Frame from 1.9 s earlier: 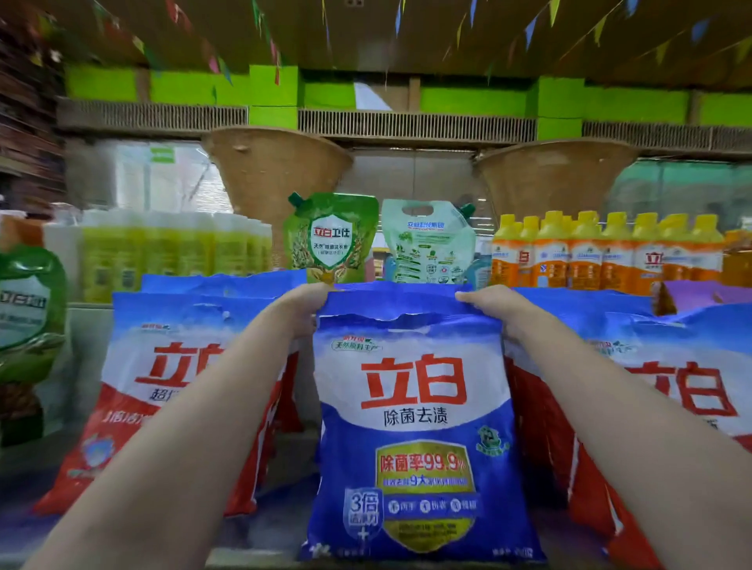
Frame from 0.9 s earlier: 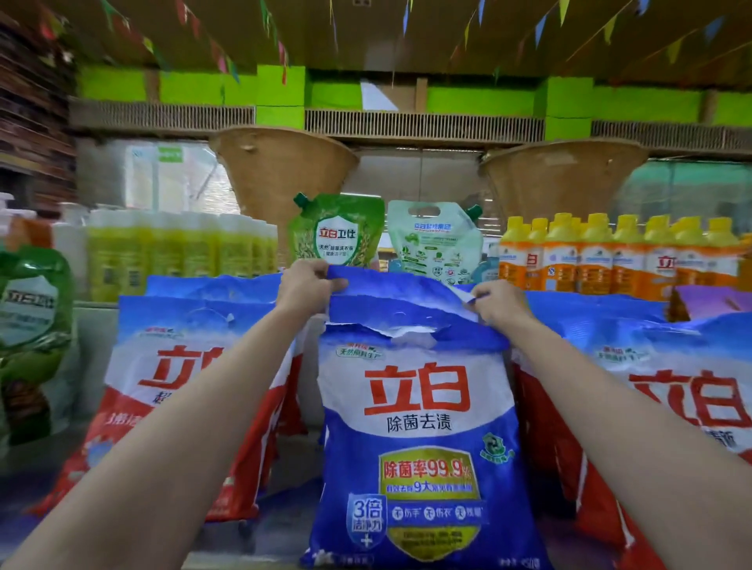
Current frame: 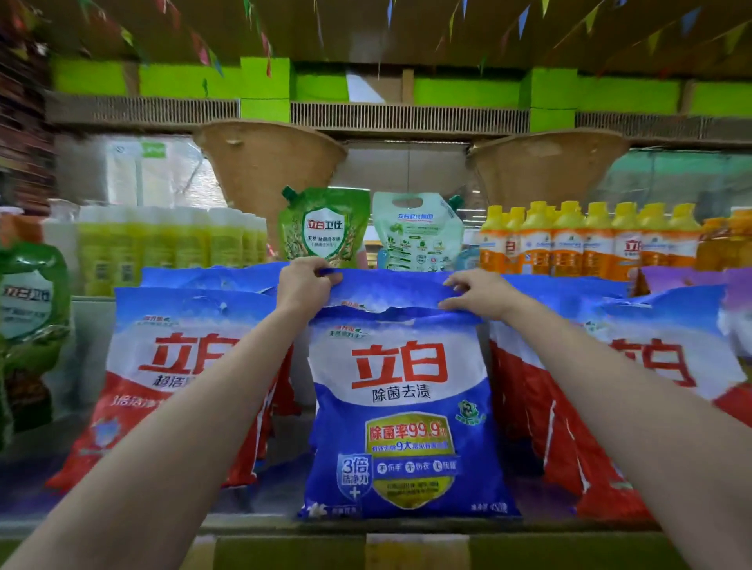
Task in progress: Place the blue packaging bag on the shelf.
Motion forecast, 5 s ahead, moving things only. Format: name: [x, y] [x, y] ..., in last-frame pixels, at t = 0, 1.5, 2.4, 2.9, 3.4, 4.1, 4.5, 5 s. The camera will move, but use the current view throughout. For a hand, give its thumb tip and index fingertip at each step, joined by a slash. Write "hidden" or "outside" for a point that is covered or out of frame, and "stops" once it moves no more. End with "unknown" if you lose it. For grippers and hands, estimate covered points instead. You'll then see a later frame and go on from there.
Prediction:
dark blue detergent bag: [390, 290] [374, 290] stops
red and blue detergent bag: [664, 400] [630, 396] [603, 401] [603, 401] [603, 401] [603, 401] [603, 401] [598, 376]
red and blue detergent bag: [564, 288] hidden [551, 283] [556, 284] [552, 282] [551, 269] [579, 282] hidden
left hand: [336, 273]/[331, 279] [524, 282]/[522, 295] [486, 279]/[490, 283] [505, 294]/[510, 293] [507, 260]/[508, 276] [509, 264]/[504, 272] [558, 262]/[539, 279] [557, 299]/[555, 297]
right hand: [437, 303]/[443, 290] [640, 274]/[648, 297] [612, 276]/[615, 286] [614, 290]/[602, 290] [615, 260]/[603, 269] [600, 261]/[595, 263] [611, 252]/[605, 278] [635, 297]/[633, 284]

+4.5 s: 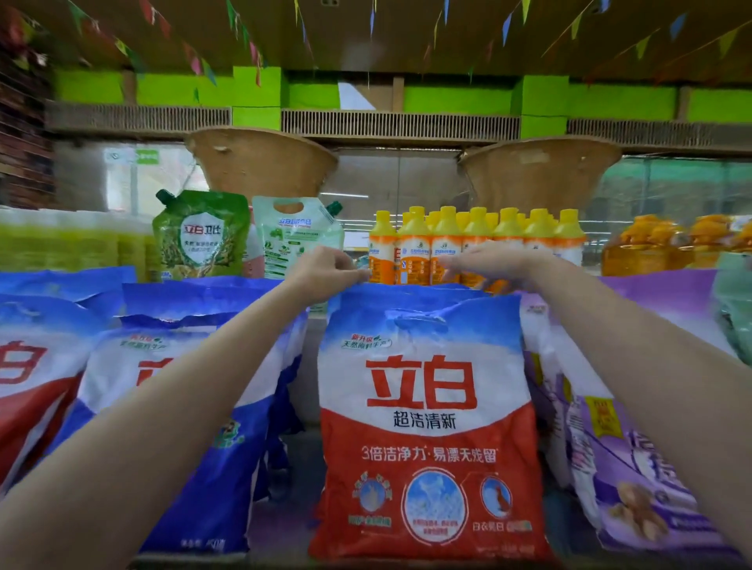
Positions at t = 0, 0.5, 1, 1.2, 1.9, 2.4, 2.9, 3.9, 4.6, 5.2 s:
red and blue detergent bag: [425, 423] [414, 393] [409, 406] [411, 403] [404, 408] [380, 408] stops
purple soap powder bag: [646, 405] [646, 405] [646, 405] [646, 405] [646, 405] [642, 397] [626, 378] [607, 395] [654, 410] [710, 413]
green panda detergent bag: outside outside outside outside outside outside outside outside outside [736, 372]
left hand: [377, 269]/[355, 288] [360, 310]/[348, 307] [345, 302]/[305, 292] [339, 388]/[313, 412] [311, 410]/[306, 405] [589, 413]/[575, 462] [593, 391]/[612, 410] [549, 337]/[542, 336] [639, 275]/[625, 244] outside
right hand: [429, 260]/[439, 287] [449, 309]/[456, 295] [462, 297]/[474, 286] [475, 365]/[504, 356] [496, 432]/[496, 440] outside [751, 380]/outside [689, 339]/[675, 349] outside outside

